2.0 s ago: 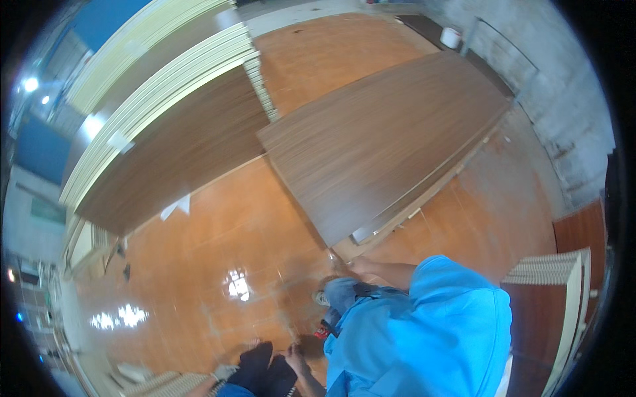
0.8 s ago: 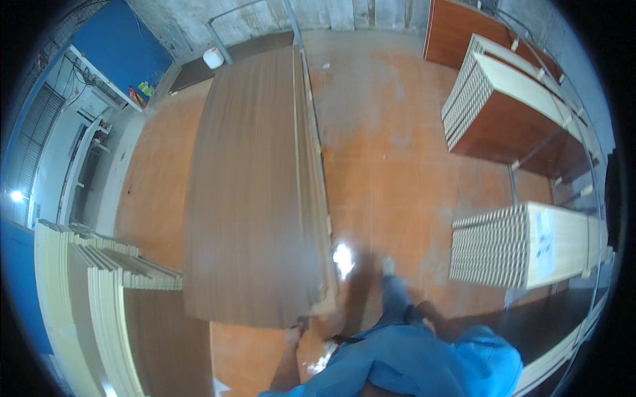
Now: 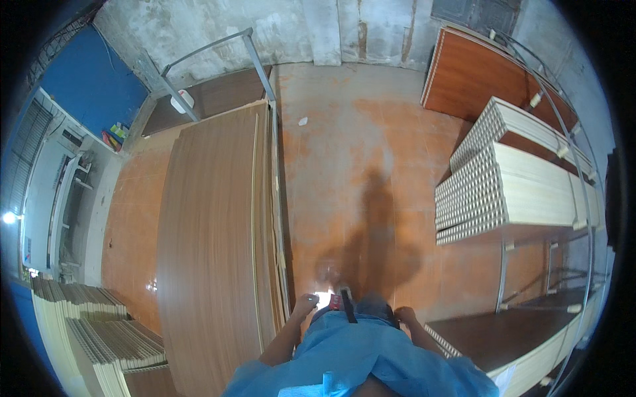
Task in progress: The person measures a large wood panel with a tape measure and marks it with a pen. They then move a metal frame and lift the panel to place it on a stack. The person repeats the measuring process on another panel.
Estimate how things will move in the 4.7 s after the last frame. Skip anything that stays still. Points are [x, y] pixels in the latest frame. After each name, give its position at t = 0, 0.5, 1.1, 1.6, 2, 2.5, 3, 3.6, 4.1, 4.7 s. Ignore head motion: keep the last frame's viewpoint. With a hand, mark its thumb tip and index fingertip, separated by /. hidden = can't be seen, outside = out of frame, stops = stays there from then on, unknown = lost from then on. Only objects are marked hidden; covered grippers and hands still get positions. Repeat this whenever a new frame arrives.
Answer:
grey metal cart with frame handle: [206, 48] [206, 48] [206, 48] [207, 51] [202, 60] [204, 48] [208, 53] [215, 55] [212, 54] [221, 50]
left hand: [321, 297]/[319, 298] [320, 163]/[320, 169] [262, 41]/[263, 43] [226, 49]/[216, 58] [218, 63]/[216, 66] [226, 50]/[225, 52] [229, 48]/[228, 52] [234, 44]/[232, 50] [237, 40]/[234, 46] [256, 35]/[253, 38]
right hand: [392, 313]/[393, 313] [411, 206]/[410, 206] [354, 89]/[354, 92] [344, 58]/[346, 59] [314, 39]/[315, 41] [290, 42]/[292, 44] [259, 41]/[260, 43] [226, 45]/[228, 49] [192, 60]/[193, 65] [190, 59]/[193, 59]

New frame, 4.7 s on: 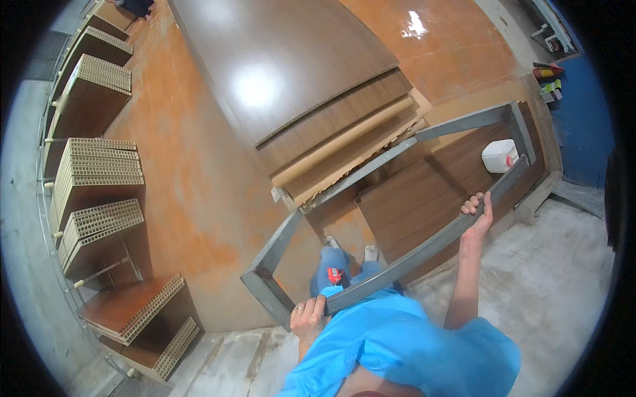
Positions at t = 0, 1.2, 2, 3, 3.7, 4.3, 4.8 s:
grey metal cart with frame handle: [422, 253] [408, 217] [313, 340] stops
left hand: [325, 311]/[321, 299] [489, 192]/[472, 190] [430, 178]/[416, 182] outside outside outside outside
right hand: [489, 193]/[481, 197] [549, 180]/[542, 180] [509, 102]/[508, 106] [495, 35]/[495, 37] outside outside outside

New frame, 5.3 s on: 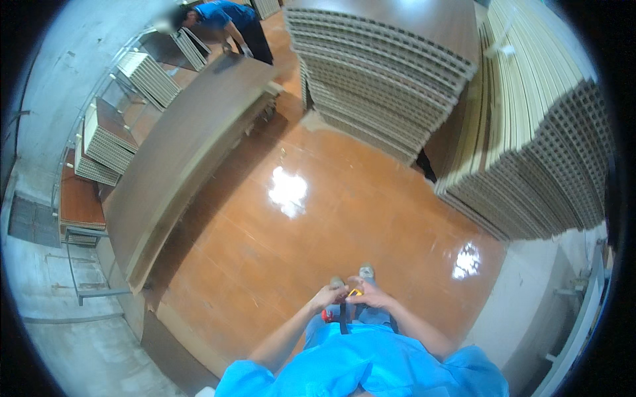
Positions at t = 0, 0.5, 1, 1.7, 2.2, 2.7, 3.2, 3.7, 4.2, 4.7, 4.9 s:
yellow and black tape measure: [355, 294] [277, 196] [247, 111] [256, 73] [305, 15] [303, 5] [250, 28] [268, 19] [296, 8] outside outside
left hand: [345, 287]/[347, 293] [276, 197]/[280, 203] [229, 124]/[229, 127] [196, 130]/[202, 132] [218, 98]/[223, 100] [233, 86]/[237, 87] [273, 38]/[276, 41] [301, 29]/[303, 32] [334, 18]/[336, 21] [338, 0]/[338, 2] outside
right hand: [348, 298]/[349, 280] [269, 207]/[275, 188] [245, 120]/[244, 122] [247, 68]/[252, 70] [302, 15]/[303, 17] [297, 5]/[300, 7] [251, 31]/[255, 32] [271, 25]/[274, 24] [296, 15]/[298, 15] [313, 6]/[314, 6] [320, 0]/[321, 1]

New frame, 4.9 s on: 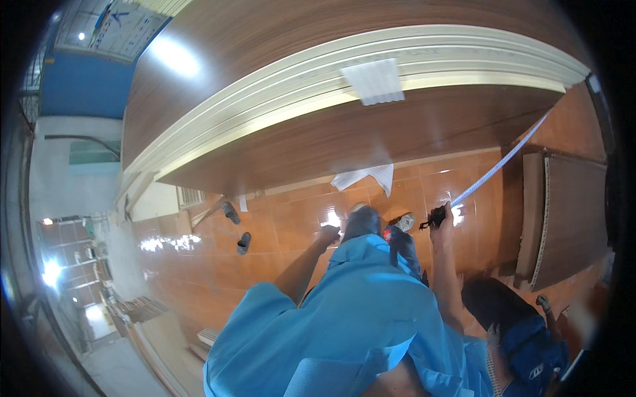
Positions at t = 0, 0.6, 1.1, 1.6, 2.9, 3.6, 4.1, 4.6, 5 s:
yellow and black tape measure: [437, 215] [334, 206] [234, 199] [202, 203] [189, 185] [188, 186] [189, 185] [188, 187] [179, 187]
left hand: [341, 228]/[340, 231] [216, 254]/[220, 254] [130, 200]/[132, 196] [130, 151]/[131, 137] [138, 148]/[144, 134] [138, 148]/[145, 134] [138, 147]/[144, 133] [138, 143]/[145, 130] [132, 152]/[133, 140]
right hand: [451, 201]/[444, 206] [343, 189]/[335, 199] [237, 191]/[241, 195] [197, 197]/[207, 201] [185, 181]/[194, 184] [183, 181]/[193, 184] [184, 180]/[194, 183] [183, 182]/[192, 185] [174, 184]/[183, 186]

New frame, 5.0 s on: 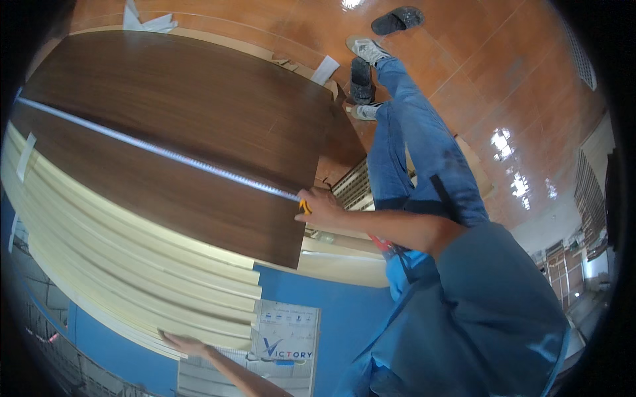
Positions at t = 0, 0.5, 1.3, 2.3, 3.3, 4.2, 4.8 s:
yellow and black tape measure: [305, 206] [299, 221] [298, 221] [298, 221] [300, 214] [302, 206] [309, 207]
left hand: [171, 331]/[157, 329] [291, 149]/[272, 133] [298, 148]/[271, 135] [307, 156]/[284, 140] [291, 148]/[268, 130] [293, 199]/[291, 197] [289, 203]/[294, 197]
right hand: [298, 219]/[302, 198] [295, 231]/[296, 214] [294, 231]/[293, 212] [294, 230]/[293, 210] [295, 223]/[293, 204] [297, 217]/[300, 197] [283, 146]/[288, 154]

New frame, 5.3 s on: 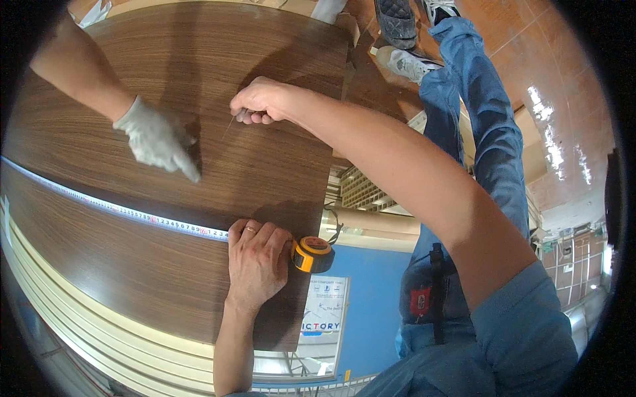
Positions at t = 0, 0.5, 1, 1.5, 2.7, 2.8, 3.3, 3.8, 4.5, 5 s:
yellow and black tape measure: [312, 254] [311, 254] [311, 255] [313, 255] [309, 254] [308, 249] [323, 269] [285, 387] hidden hidden
left hand: [283, 246]/[286, 241] [281, 246]/[284, 240] [282, 247]/[286, 240] [280, 251]/[285, 241] [280, 250]/[282, 240] [281, 243]/[283, 236] [236, 261]/[187, 247] [92, 301]/[95, 294] unknown
right hand: [235, 114]/[239, 116] [235, 115]/[240, 116] [240, 113]/[245, 115] [239, 111]/[243, 113] [281, 197]/[301, 200] [293, 264]/[301, 224] [306, 297]/[304, 249] outside/[261, 381] unknown

